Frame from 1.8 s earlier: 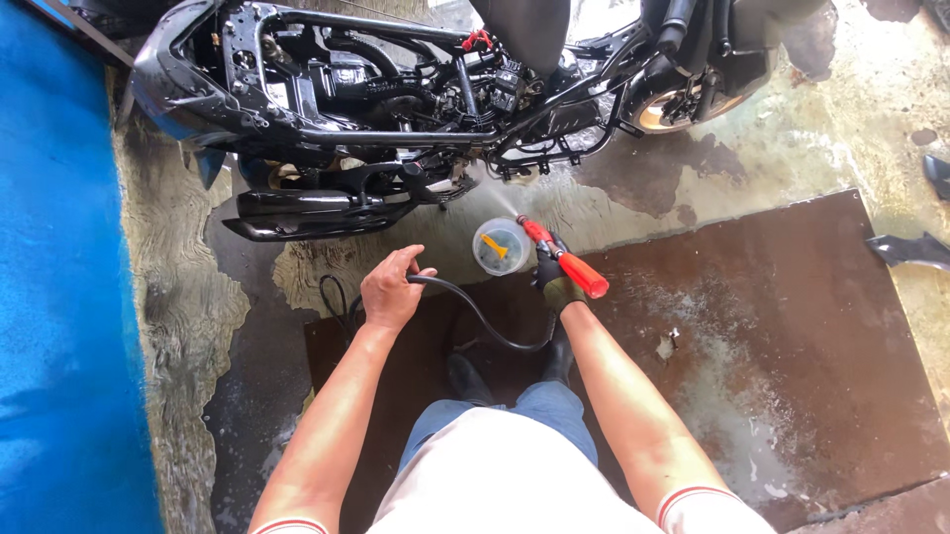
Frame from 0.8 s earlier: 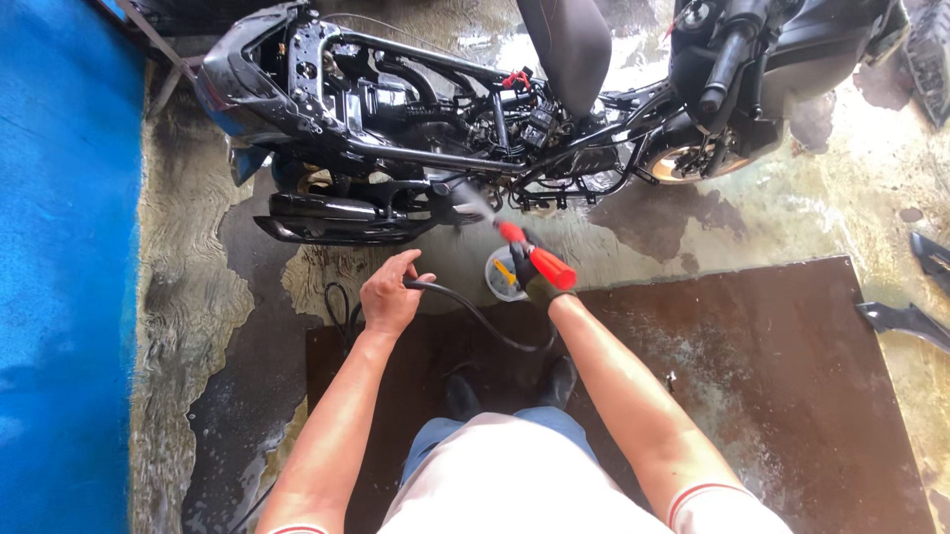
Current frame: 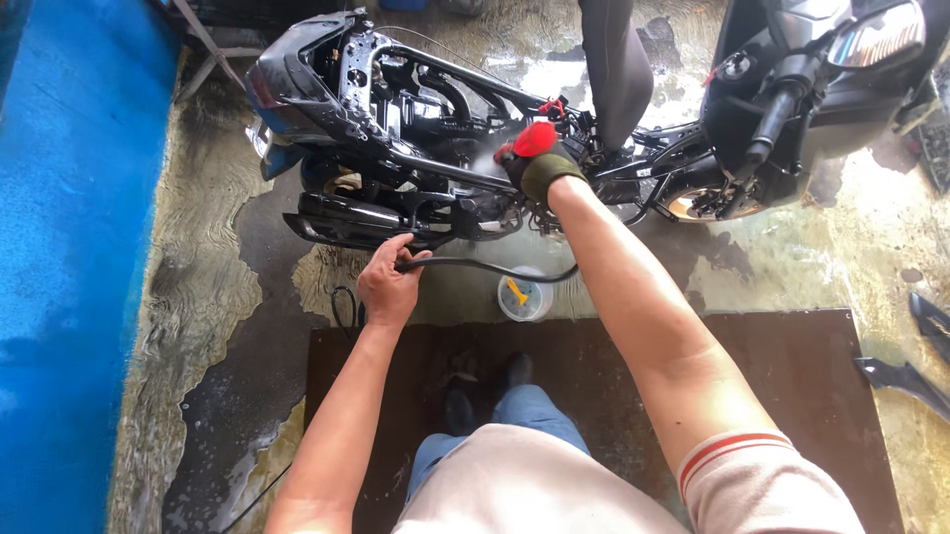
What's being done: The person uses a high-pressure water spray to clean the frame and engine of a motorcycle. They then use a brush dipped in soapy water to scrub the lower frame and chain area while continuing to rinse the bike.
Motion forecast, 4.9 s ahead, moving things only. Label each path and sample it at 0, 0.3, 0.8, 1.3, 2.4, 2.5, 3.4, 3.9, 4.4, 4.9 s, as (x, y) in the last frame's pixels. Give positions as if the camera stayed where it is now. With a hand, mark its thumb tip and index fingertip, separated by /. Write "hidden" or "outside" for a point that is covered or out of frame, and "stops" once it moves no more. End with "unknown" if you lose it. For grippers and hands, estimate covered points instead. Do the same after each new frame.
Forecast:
red pressure washer spray gun: (525, 147) (525, 111) (514, 98) (511, 93) (516, 100) (517, 102) (520, 102) (545, 111) (551, 115) (525, 99)
black pressure washer hose: (439, 260) (433, 215) (432, 162) (417, 127) (373, 98) (373, 97) (373, 92) (380, 99) (384, 101) (379, 94)
left hand: (430, 252)/(408, 235) (427, 208)/(405, 188) (428, 154)/(408, 131) (414, 119)/(396, 91) (375, 92)/(366, 64) (375, 91)/(366, 63) (374, 86)/(364, 59) (379, 90)/(371, 62) (384, 93)/(376, 66) (379, 86)/(370, 58)
right hand: (500, 154)/(506, 158) (498, 130)/(506, 137) (495, 116)/(503, 121) (490, 109)/(497, 116) (488, 109)/(495, 119) (488, 111)/(496, 120) (493, 100)/(507, 111) (522, 105)/(529, 114) (526, 112)/(526, 120) (504, 92)/(504, 97)

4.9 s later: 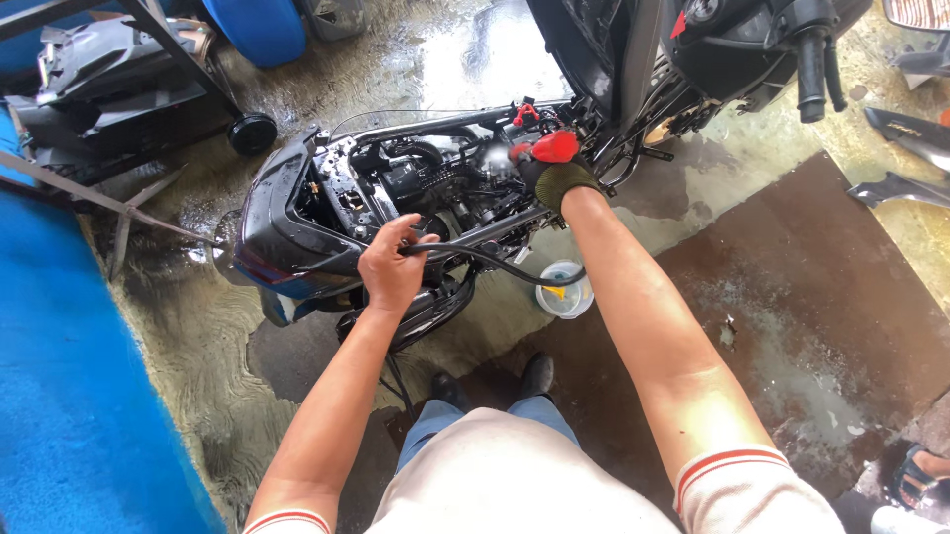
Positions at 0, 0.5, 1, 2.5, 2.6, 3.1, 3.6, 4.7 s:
red pressure washer spray gun: (545, 150) (494, 153) (479, 177) (468, 195) (474, 192) (458, 197) (524, 252) (622, 296)
black pressure washer hose: (441, 246) (392, 258) (393, 282) (406, 297) (401, 297) (386, 317) (455, 370) (520, 357)
left hand: (435, 237)/(413, 216) (386, 248)/(360, 231) (387, 270)/(361, 254) (400, 285)/(373, 268) (396, 286)/(368, 271) (380, 303)/(352, 292) (449, 354)/(423, 344) (520, 341)/(507, 319)
right hand: (522, 154)/(518, 155) (469, 166)/(476, 161) (461, 188)/(474, 189) (454, 211)/(466, 208) (452, 205)/(462, 200) (431, 211)/(437, 205) (510, 267)/(507, 252) (607, 293)/(611, 280)

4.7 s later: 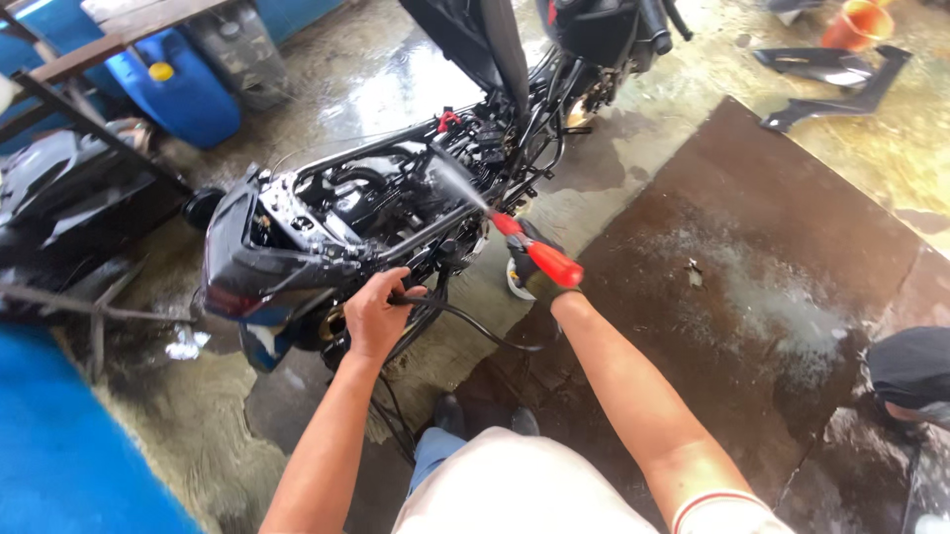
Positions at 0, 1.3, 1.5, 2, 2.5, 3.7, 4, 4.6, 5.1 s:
red pressure washer spray gun: (531, 246) (700, 212) (722, 190) (732, 142) (778, 97) (793, 55) (771, 52) (775, 37) (775, 35)
black pressure washer hose: (426, 301) (636, 231) (647, 213) (647, 158) (674, 125) (739, 91) (749, 75) (805, 46) (823, 49)
left hand: (424, 288)/(404, 268) (632, 222)/(621, 202) (642, 203)/(628, 184) (644, 151)/(629, 135) (668, 118)/(652, 106) (733, 87)/(715, 80) (744, 71)/(727, 64) (796, 44)/(787, 39) (816, 49)/(807, 44)
right hand: (516, 246)/(519, 235) (683, 204)/(677, 209) (701, 182)/(696, 184) (708, 135)/(706, 152) (752, 92)/(750, 102) (774, 52)/(770, 61) (756, 48)/(753, 58) (760, 34)/(763, 46) (759, 34)/(762, 46)

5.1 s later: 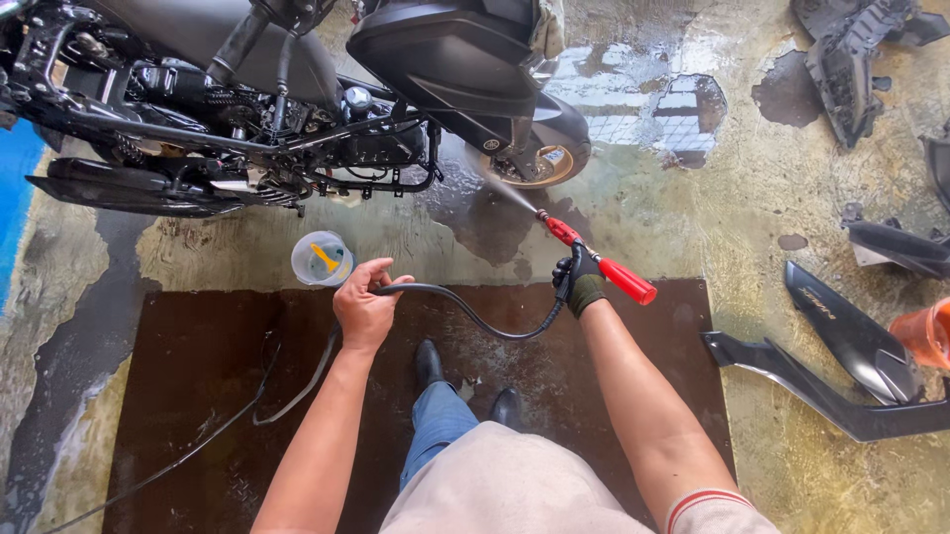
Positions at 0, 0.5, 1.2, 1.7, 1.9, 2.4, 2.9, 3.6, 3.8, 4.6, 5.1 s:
red pressure washer spray gun: (594, 257) (586, 242) (538, 239) (500, 234) (481, 234) (446, 240) (414, 243) (431, 243) (446, 240) (478, 192) (410, 226)
black pressure washer hose: (417, 286) (409, 291) (360, 312) (327, 329) (315, 337) (290, 356) (264, 376) (292, 368) (308, 361) (348, 306) (457, 348)
left hand: (409, 278)/(385, 261) (401, 282)/(376, 267) (352, 303)/(323, 293) (318, 318)/(288, 311) (306, 326)/(276, 320) unknown
right hand: (578, 239)/(570, 254) (566, 231)/(561, 244) (517, 230)/(516, 242) (478, 228)/(477, 237) (459, 228)/(458, 234) (424, 237)/(424, 236) (387, 241)/(390, 234) (406, 243)/(410, 245) (424, 238)/(426, 240) (441, 190)/(443, 139) (376, 226)/(372, 185)

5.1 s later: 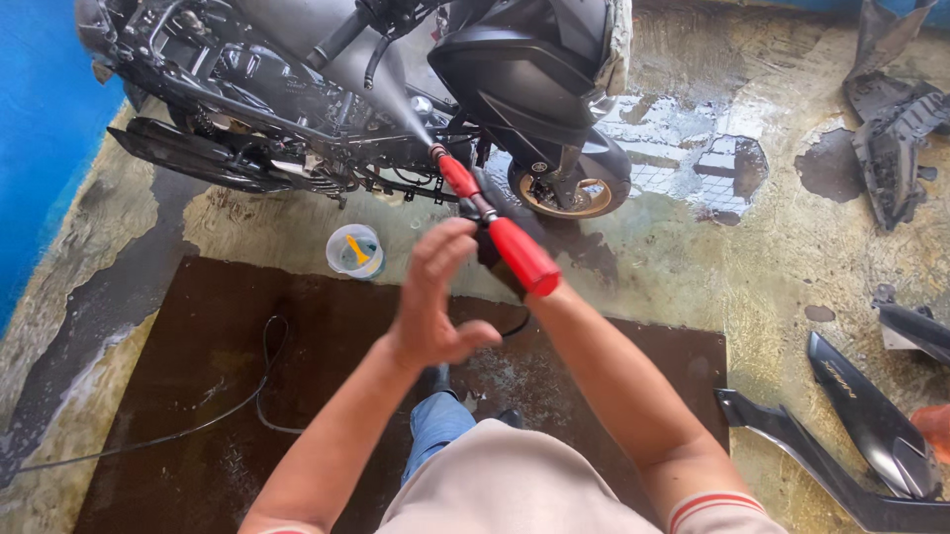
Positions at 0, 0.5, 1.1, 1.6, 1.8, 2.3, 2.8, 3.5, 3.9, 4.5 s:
red pressure washer spray gun: (490, 215) (485, 235) (494, 145) (671, 152) (638, 143) (656, 202) (677, 201) (690, 128) (713, 7) (665, 59)
black pressure washer hose: (512, 331) (514, 340) (427, 303) (497, 286) (504, 254) (549, 248) (557, 233) (592, 208) (615, 178) (681, 192)
left hand: (499, 340)/(474, 251) (570, 377)/(558, 306) (541, 268)/(476, 195) (473, 291)/(472, 284) (478, 244)/(473, 241) (533, 230)/(521, 228) (544, 220)/(530, 218) (579, 193)/(564, 189) (598, 162)/(583, 161) (575, 112)/(559, 91)
right hand: (463, 210)/(464, 176) (477, 245)/(479, 219) (486, 149)/(490, 124) (645, 135)/(642, 117) (636, 118)/(628, 98) (637, 200)/(633, 205) (661, 198)/(655, 206) (667, 129)/(654, 133) (693, 7)/outside (652, 55)/(636, 39)

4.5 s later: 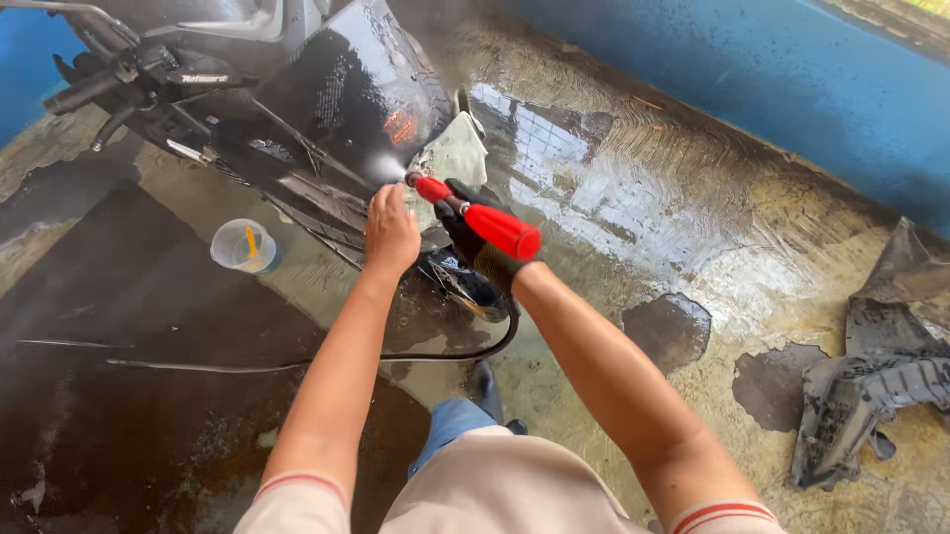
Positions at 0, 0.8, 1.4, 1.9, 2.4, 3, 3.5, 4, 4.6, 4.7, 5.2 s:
red pressure washer spray gun: (466, 209) (557, 255) (549, 273) (573, 251) (556, 224) (600, 192) (721, 78) outside (608, 89) (603, 107) (575, 23)
black pressure washer hose: (404, 357) (436, 323) (473, 383) (471, 343) (539, 333) (498, 314) (596, 216) (583, 181) (652, 119) (655, 115) (624, 92)
pale green cloth: (453, 156) (455, 189) (438, 189) (443, 174) (441, 153) stops
left hand: (411, 212)/(401, 184) (416, 216)/(405, 205) (393, 224)/(383, 216) (432, 243)/(396, 222) (550, 344)/(534, 339) (478, 300)/(461, 326) (565, 182)/(545, 221) (538, 146)/(540, 194) (617, 99)/(625, 133) (620, 95)/(628, 127) (592, 74)/(600, 113)
right hand: (441, 200)/(446, 174) (526, 238)/(519, 262) (526, 269)/(521, 248) (553, 247)/(547, 246) (535, 227)/(540, 250) (581, 210)/(553, 185) (680, 80)/(662, 81) outside (595, 95)/(578, 93) (590, 111)/(574, 111) (561, 28)/(544, 26)

